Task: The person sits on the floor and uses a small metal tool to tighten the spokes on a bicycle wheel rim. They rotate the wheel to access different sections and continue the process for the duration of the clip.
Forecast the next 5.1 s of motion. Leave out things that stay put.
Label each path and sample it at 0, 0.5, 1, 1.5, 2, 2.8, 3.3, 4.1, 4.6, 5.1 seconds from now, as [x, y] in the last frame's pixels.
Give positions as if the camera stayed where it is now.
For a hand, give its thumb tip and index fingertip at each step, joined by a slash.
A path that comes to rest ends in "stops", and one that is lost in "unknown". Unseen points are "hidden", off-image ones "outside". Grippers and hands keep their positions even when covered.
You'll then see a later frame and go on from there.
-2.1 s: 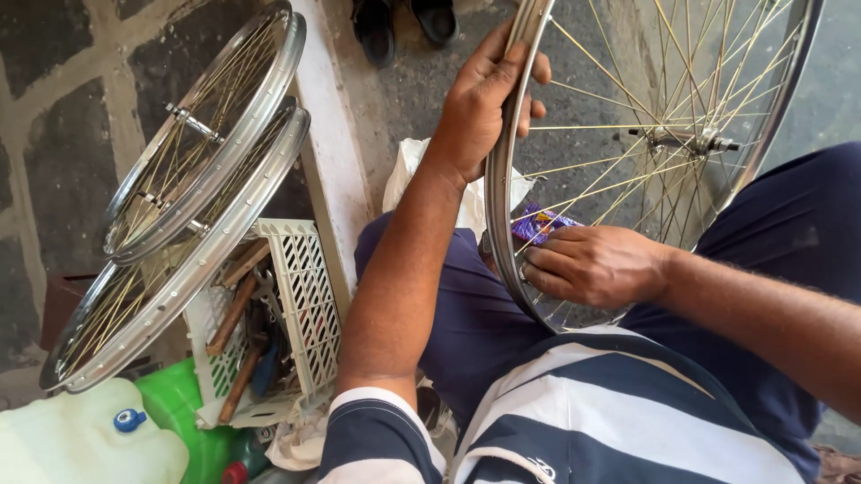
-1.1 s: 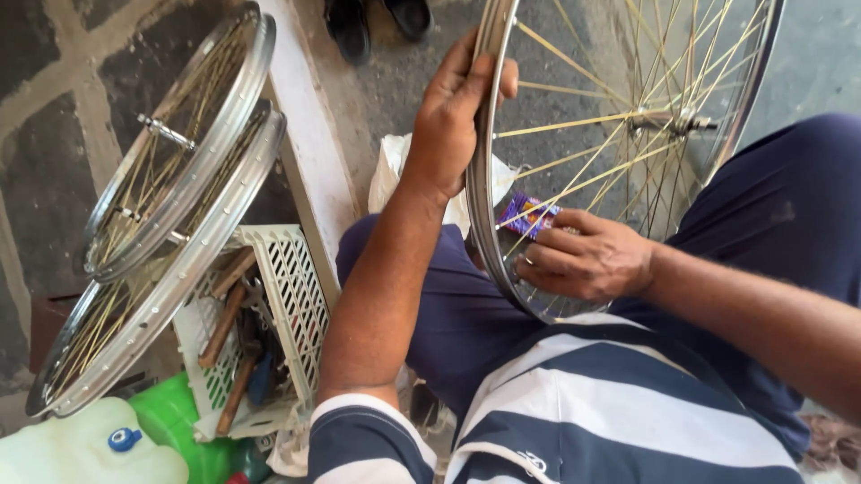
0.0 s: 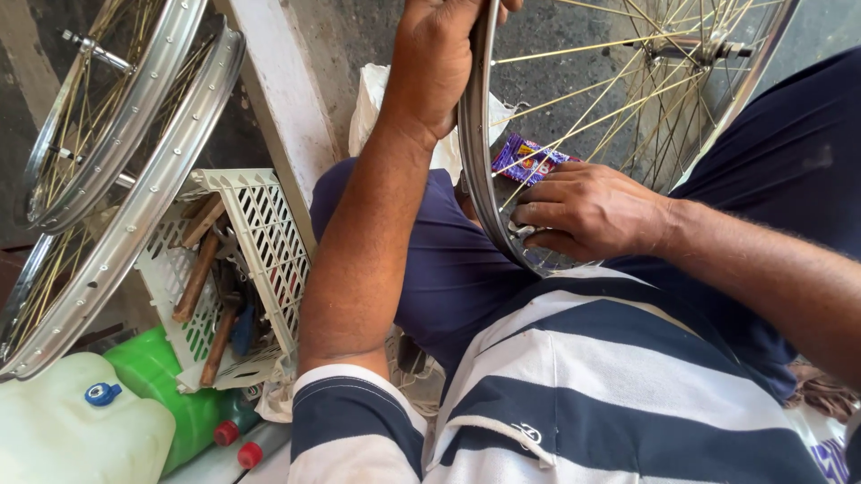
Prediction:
silver bicycle wheel with gold spokes: [648, 54] [647, 52] [651, 53] [639, 41] [642, 43] [653, 45] [653, 35] [642, 39] [651, 43] [651, 36]
small round metal spoke wrench: [519, 231] [507, 226] [517, 219] [513, 224] [544, 226] [497, 189] [494, 186] [495, 188] [503, 192] [502, 189]
left hand: outside/[506, 11] outside/[471, 15] outside/[519, 9] outside outside/[499, 4] outside outside outside outside/[489, 1] outside
right hand: [536, 250]/[523, 221] [521, 228]/[527, 228] [525, 239]/[511, 222] [530, 239]/[515, 219] [550, 243]/[534, 222] [496, 182]/[504, 182] [495, 189]/[490, 164] [513, 206]/[514, 188] [503, 209]/[500, 173] [504, 213]/[494, 180]

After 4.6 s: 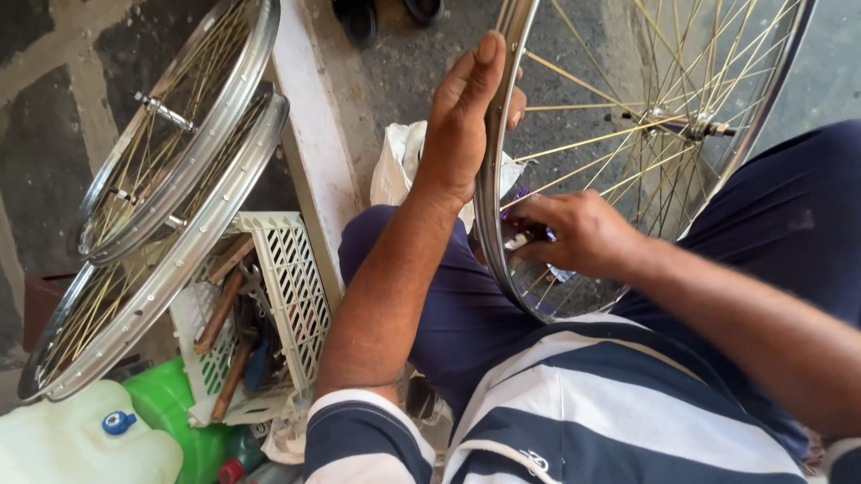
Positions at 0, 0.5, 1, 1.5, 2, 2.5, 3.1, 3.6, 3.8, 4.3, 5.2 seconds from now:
silver bicycle wheel with gold spokes: [651, 121] [651, 116] [662, 124] [654, 125] [652, 132] [644, 137] [650, 121] [651, 121] [655, 121] [654, 134] [636, 129]
small round metal spoke wrench: [519, 237] [519, 234] [522, 240] [518, 242] [517, 243] [521, 233] [508, 240] [513, 234] [503, 229] [528, 230] [509, 226]
left hand: [488, 49]/[514, 80] [492, 53]/[517, 79] [506, 62]/[523, 80] [542, 79]/[530, 74] [541, 87]/[526, 85] [534, 90]/[529, 115] [529, 77]/[523, 68] [529, 78]/[522, 71] [529, 68]/[526, 50] [539, 91]/outside [505, 71]/[520, 18]
right hand: [519, 252]/[517, 219] [520, 255]/[512, 225] [526, 264]/[513, 240] [522, 246]/[517, 221] [519, 248]/[521, 236] [526, 261]/[514, 238] [516, 232]/[504, 212] [511, 257]/[512, 225] [493, 243]/[515, 241] [550, 245]/[537, 227] [504, 234]/[503, 213]

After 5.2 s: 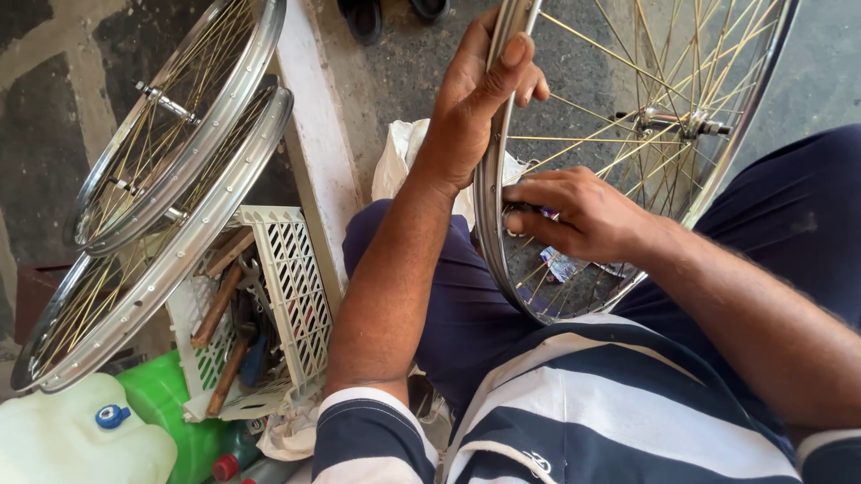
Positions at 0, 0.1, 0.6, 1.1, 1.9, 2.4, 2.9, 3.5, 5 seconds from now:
silver bicycle wheel with gold spokes: [643, 121] [643, 123] [653, 116] [656, 121] [669, 109] [655, 119] [646, 113] [667, 115] [659, 107]
left hand: [518, 61]/[532, 13] [509, 58]/[528, 10] [458, 29]/outside [452, 30]/[539, 25] [490, 35]/[535, 22] [528, 54]/[538, 26] [511, 51]/[531, 23] [496, 39]/[540, 34] [517, 58]/[535, 57]
right hand: [511, 226]/[509, 205] [516, 241]/[507, 209] [506, 225]/[515, 208] [506, 230]/[521, 207] [528, 235]/[515, 212] [510, 223]/[515, 200] [507, 237]/[519, 228] [514, 241]/[516, 219] [508, 233]/[517, 221]

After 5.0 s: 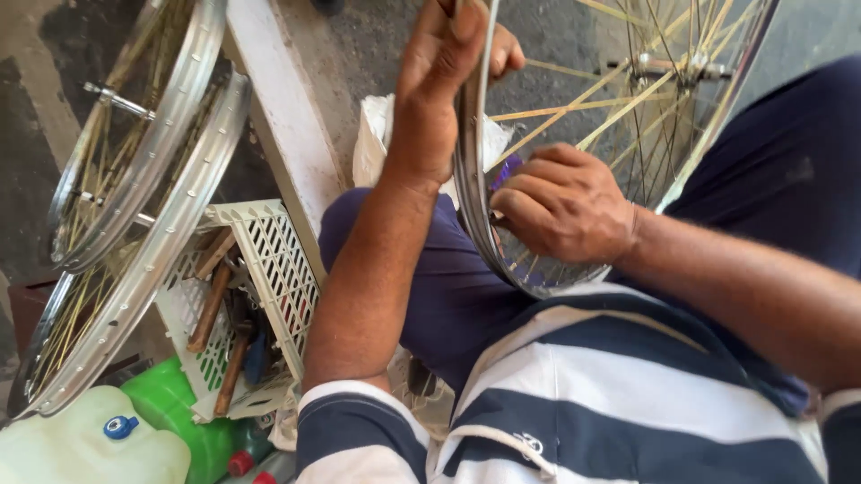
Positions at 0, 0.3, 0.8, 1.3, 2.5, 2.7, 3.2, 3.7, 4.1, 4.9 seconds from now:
silver bicycle wheel with gold spokes: [632, 70] [628, 65] [636, 68] [641, 92] [630, 87] [628, 89] [630, 81] [627, 82] [611, 85] [616, 80]
left hand: [469, 33]/[493, 27] [459, 25]/outside [464, 31]/outside [511, 63]/outside [428, 29]/[487, 24] [400, 14]/[502, 21] [390, 0]/[489, 25] [396, 8]/[491, 36] [394, 27]/[490, 56] [398, 27]/[488, 39]
right hand: [489, 218]/[496, 204] [503, 213]/[507, 189] [502, 227]/[504, 197] [528, 206]/[504, 189] [496, 225]/[490, 186] [486, 220]/[495, 211] [487, 220]/[497, 201] [488, 220]/[492, 207] [503, 230]/[497, 209] [505, 226]/[500, 210]

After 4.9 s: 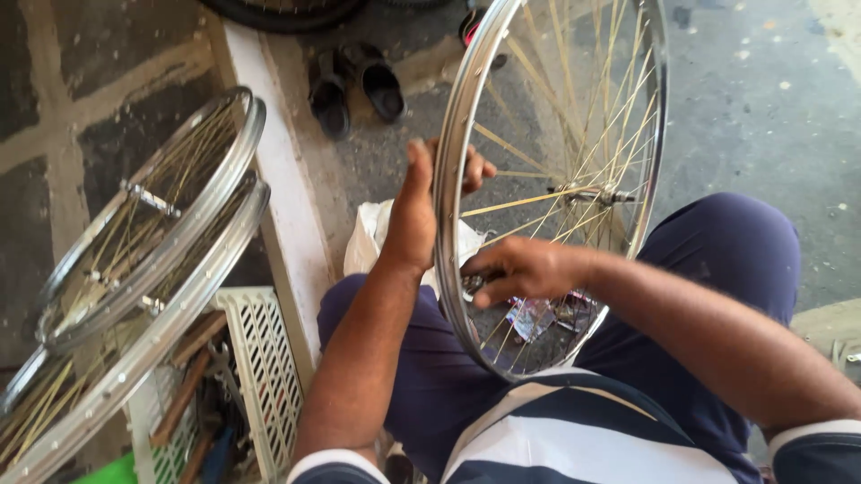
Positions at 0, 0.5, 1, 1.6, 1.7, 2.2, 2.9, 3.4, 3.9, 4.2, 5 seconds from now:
small round metal spoke wrench: [474, 282] [470, 286] [478, 288] [479, 286] [475, 287] [481, 283] [473, 292] [470, 277] [480, 293] [489, 306] [470, 271]
left hand: [405, 146]/[469, 158] [409, 151]/[471, 158] [415, 142]/[475, 152] [420, 143]/[482, 146] [417, 141]/[481, 151] [431, 162]/[481, 178] [412, 147]/[469, 168] [412, 148]/[473, 141] [474, 166]/[467, 111] [468, 172]/[467, 128] [427, 140]/[463, 102]
right hand: [480, 302]/[475, 289] [482, 309]/[473, 284] [476, 306]/[478, 288] [481, 305]/[484, 284] [470, 293]/[482, 283] [487, 304]/[473, 283] [476, 305]/[474, 286] [470, 298]/[479, 288] [483, 294]/[468, 283] [498, 317]/[485, 298] [484, 289]/[483, 269]

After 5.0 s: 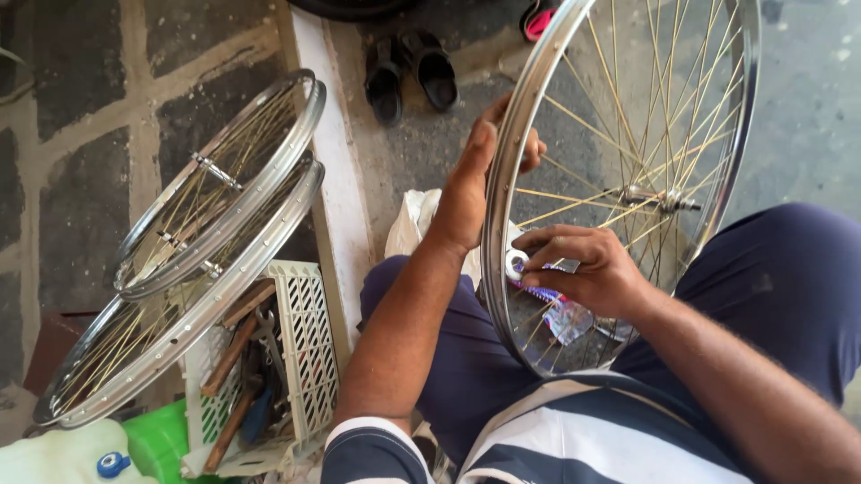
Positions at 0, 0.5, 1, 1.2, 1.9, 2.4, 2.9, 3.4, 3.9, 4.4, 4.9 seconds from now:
silver bicycle wheel with gold spokes: [627, 196] [628, 189] [631, 190] [628, 190] [620, 185] [628, 190] [624, 190] [614, 187] [613, 183] [617, 177] [629, 183]
left hand: [484, 129]/[520, 94] [457, 127]/[518, 93] [468, 138]/[519, 95] [468, 143]/[514, 99] [467, 140]/[510, 101] [476, 144]/[517, 104] [474, 149]/[514, 108] [466, 145]/[526, 152] [469, 145]/[510, 110] [469, 147]/[506, 105] [483, 150]/[520, 104]
right hand: [530, 282]/[530, 262] [514, 271]/[519, 254] [508, 268]/[516, 257] [522, 293]/[525, 273] [505, 281]/[518, 268] [514, 290]/[520, 272] [521, 293]/[526, 275] [514, 284]/[515, 262] [522, 299]/[534, 280] [524, 291]/[523, 268] [513, 286]/[521, 268]

